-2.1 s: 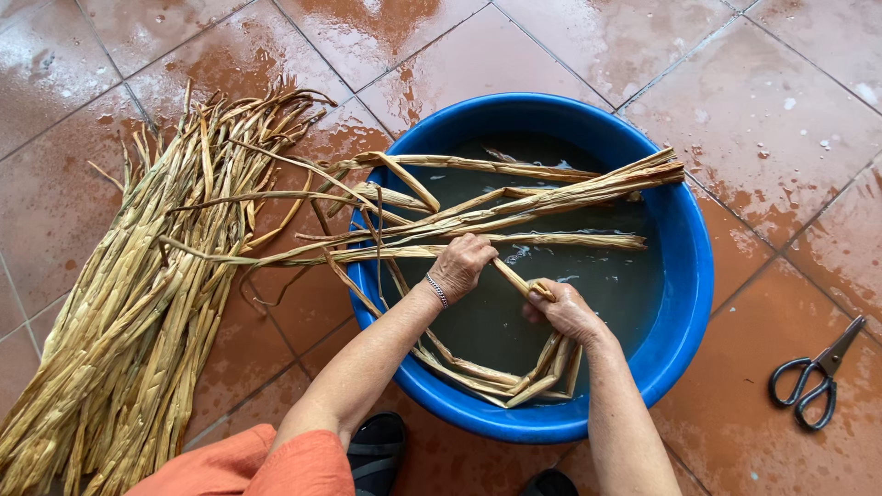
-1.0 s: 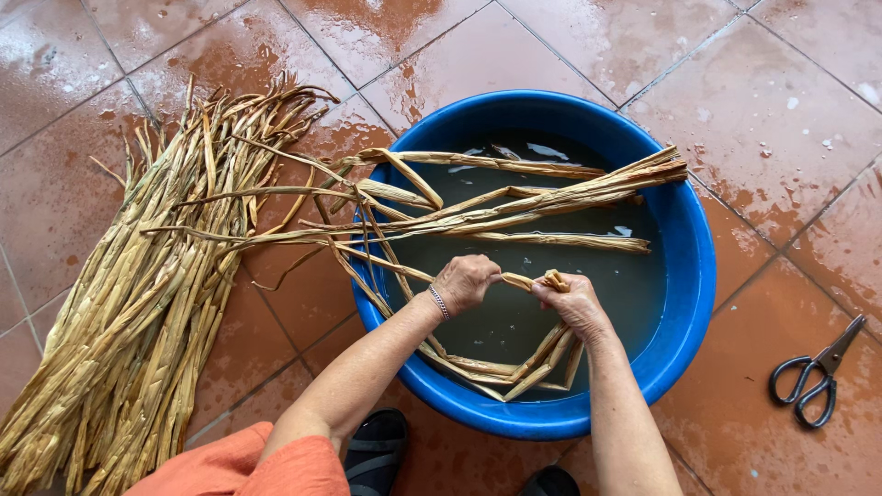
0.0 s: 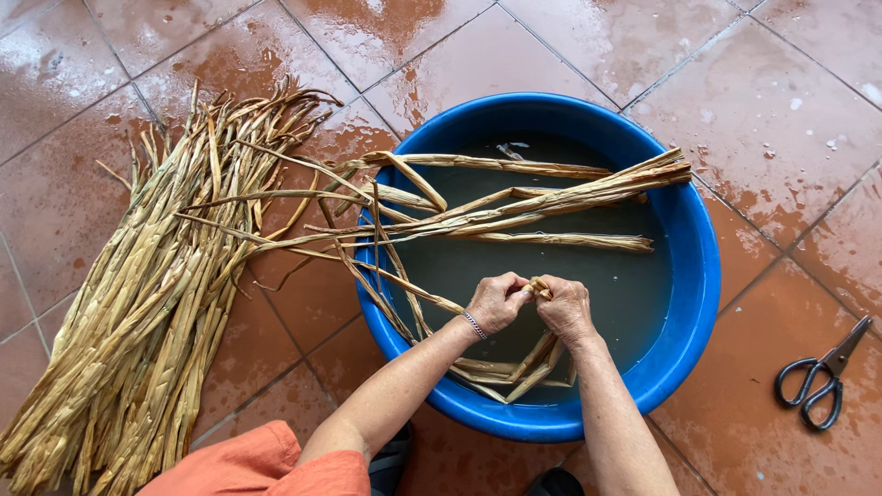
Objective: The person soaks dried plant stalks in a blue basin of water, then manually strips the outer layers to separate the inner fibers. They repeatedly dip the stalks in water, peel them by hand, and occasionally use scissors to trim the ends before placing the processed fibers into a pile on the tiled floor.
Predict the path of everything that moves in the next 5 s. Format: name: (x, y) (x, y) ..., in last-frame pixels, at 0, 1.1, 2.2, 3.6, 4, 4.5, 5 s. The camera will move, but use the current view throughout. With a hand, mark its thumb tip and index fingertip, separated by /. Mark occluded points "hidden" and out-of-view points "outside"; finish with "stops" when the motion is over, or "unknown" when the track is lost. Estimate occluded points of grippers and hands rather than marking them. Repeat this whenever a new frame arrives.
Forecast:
bunch of wet plant stalks: (526, 369) (540, 324) (542, 321) (543, 323) (515, 324) (509, 333) (525, 325)
left hand: (530, 292)/(528, 285) (531, 307)/(534, 302) (547, 276)/(544, 283) (528, 312)/(511, 320) (476, 291)/(467, 293) (478, 286)/(472, 285) (523, 287)/(523, 276)
right hand: (537, 287)/(534, 286) (606, 263)/(595, 261) (605, 257)/(603, 260) (616, 273)/(627, 275) (633, 273)/(627, 275) (649, 264)/(635, 274) (639, 260)/(623, 258)

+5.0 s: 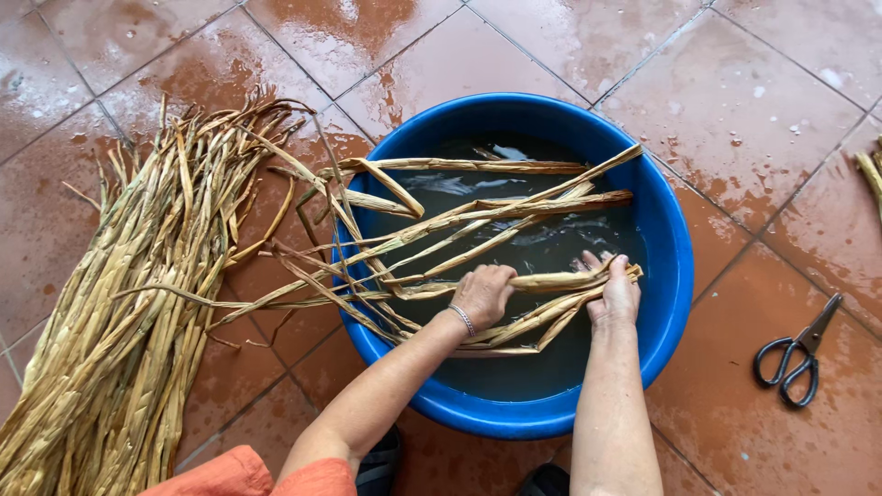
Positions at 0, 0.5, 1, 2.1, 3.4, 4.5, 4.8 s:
bunch of wet plant stalks: (517, 325) (528, 364) (526, 368) (520, 370) (518, 328) stops
left hand: (512, 288)/(513, 277) (481, 268)/(487, 264) (476, 279)/(477, 281) (514, 295)/(512, 274) (513, 302)/(518, 292) (501, 293)/(499, 302) (519, 278)/(522, 275)
right hand: (625, 256)/(609, 254) (542, 276)/(539, 262) (535, 283)/(533, 279) (525, 280)/(524, 273) (586, 258)/(572, 256) (563, 254)/(561, 255) (555, 256)/(560, 253)

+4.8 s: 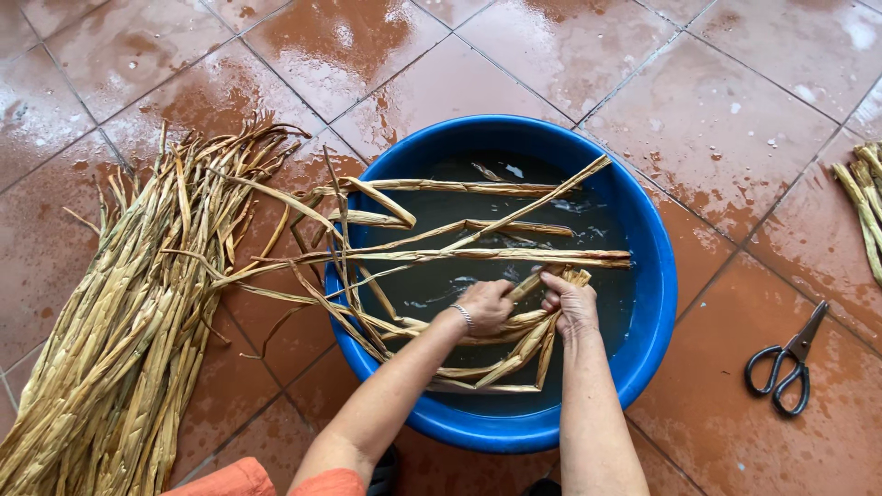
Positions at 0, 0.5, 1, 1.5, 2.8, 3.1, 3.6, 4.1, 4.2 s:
bunch of wet plant stalks: (513, 344) (509, 359) (469, 348) (508, 358) (491, 351) (496, 357) (503, 354) (503, 368) (499, 367)
thick stalk with dark brown end: (480, 254) (480, 254) (480, 254) (480, 254) (523, 291) (522, 288) (527, 309) (520, 311) (519, 313)
left hand: (509, 297)/(511, 293) (550, 282)/(547, 285) (544, 325)/(531, 326) (476, 358)/(464, 359) (515, 287)/(512, 304) (531, 283)/(525, 281) (529, 304)/(519, 311) (524, 287)/(519, 287) (524, 287)/(520, 288)
right hand: (543, 275)/(548, 272) (558, 271)/(555, 270) (563, 277)/(565, 283) (592, 282)/(596, 287) (550, 260)/(554, 265) (547, 268)/(552, 273) (563, 261)/(562, 267) (527, 280)/(541, 265) (535, 271)/(542, 270)

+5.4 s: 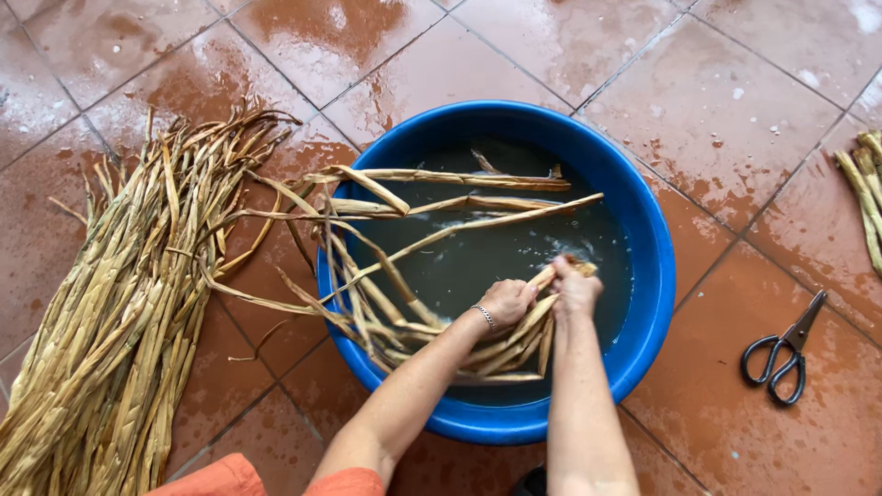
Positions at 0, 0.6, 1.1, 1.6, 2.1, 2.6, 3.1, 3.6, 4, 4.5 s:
bunch of wet plant stalks: (503, 347) (490, 332) (532, 306) (521, 291) (529, 291) (515, 297) (547, 284) (567, 294) (566, 333) (587, 298)
thick stalk with dark brown end: (510, 303) (486, 290) hidden hidden hidden hidden hidden hidden hidden hidden
left hand: (538, 286)/(531, 305) (449, 307)/(443, 305) (508, 364)/(517, 291) (451, 285)/(452, 284) (454, 288)/(455, 288) (457, 296)/(457, 293) (404, 256)/(405, 248) (492, 337)/(496, 258) (494, 342)/(503, 327) (463, 315)/(460, 302)
right hand: (557, 259)/(562, 259) (601, 248)/(605, 252) (657, 232)/(650, 235) (716, 237)/(693, 260) (655, 241)/(676, 208) (550, 303)/(543, 294) (606, 284)/(610, 291) (577, 295)/(577, 297) (570, 335)/(568, 333) (681, 288)/(695, 292)

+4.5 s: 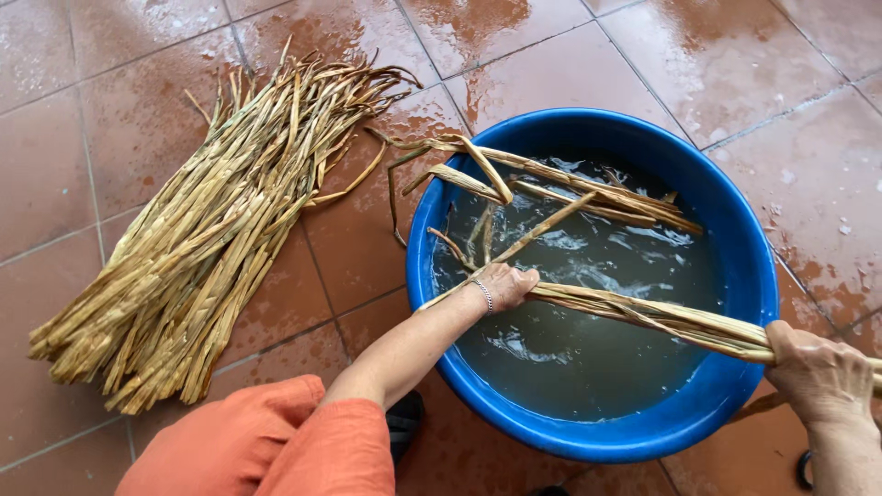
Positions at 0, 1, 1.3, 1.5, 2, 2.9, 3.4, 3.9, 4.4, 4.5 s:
bunch of wet plant stalks: (661, 320) (687, 329) (649, 322) (645, 314) (645, 308) (623, 311) (632, 307) (617, 305) (631, 299) (619, 300)
left hand: (525, 295)/(525, 282) (604, 337)/(657, 275) (560, 311)/(568, 303) (574, 328)/(561, 312) (566, 318)/(552, 329) (548, 313)/(546, 299) (539, 310)/(516, 286) (549, 291)/(529, 291) (526, 272)/(534, 244) (542, 282)/(563, 244)
right hand: (770, 342)/(785, 351) (653, 310)/(653, 318) (642, 312)/(641, 317) (653, 305)/(652, 309) (585, 304)/(578, 273) (600, 315)/(607, 308) (647, 315)/(645, 293) (593, 303)/(585, 294) (623, 304)/(624, 302) (616, 307)/(617, 303)

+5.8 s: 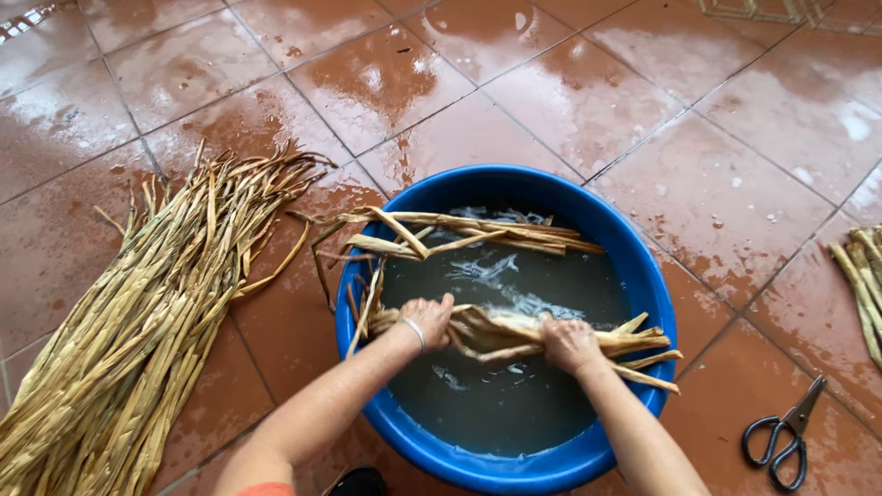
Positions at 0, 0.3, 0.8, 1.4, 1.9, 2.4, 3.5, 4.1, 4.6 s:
bunch of wet plant stalks: (507, 331) (492, 308) (501, 301) (504, 345) (506, 365) (478, 390) stops
single pale plant stalk: hidden hidden hidden hidden (509, 313) (487, 307) (473, 307) (472, 295) (490, 315)
left hand: (445, 332)/(443, 302) (420, 297)/(412, 283) (401, 328)/(428, 248) (479, 336)/(477, 321) (482, 314)/(488, 309) (471, 310)/(472, 300) (453, 305)/(449, 305) (455, 295)/(455, 280) (479, 310)/(481, 314)
right hand: (550, 337)/(547, 323) (553, 356)/(540, 304) (579, 320)/(586, 317) (544, 378)/(559, 317) (565, 342)/(557, 309) (561, 346)/(556, 307) (510, 317)/(504, 315) (502, 322)/(494, 321) (508, 322)/(506, 317)

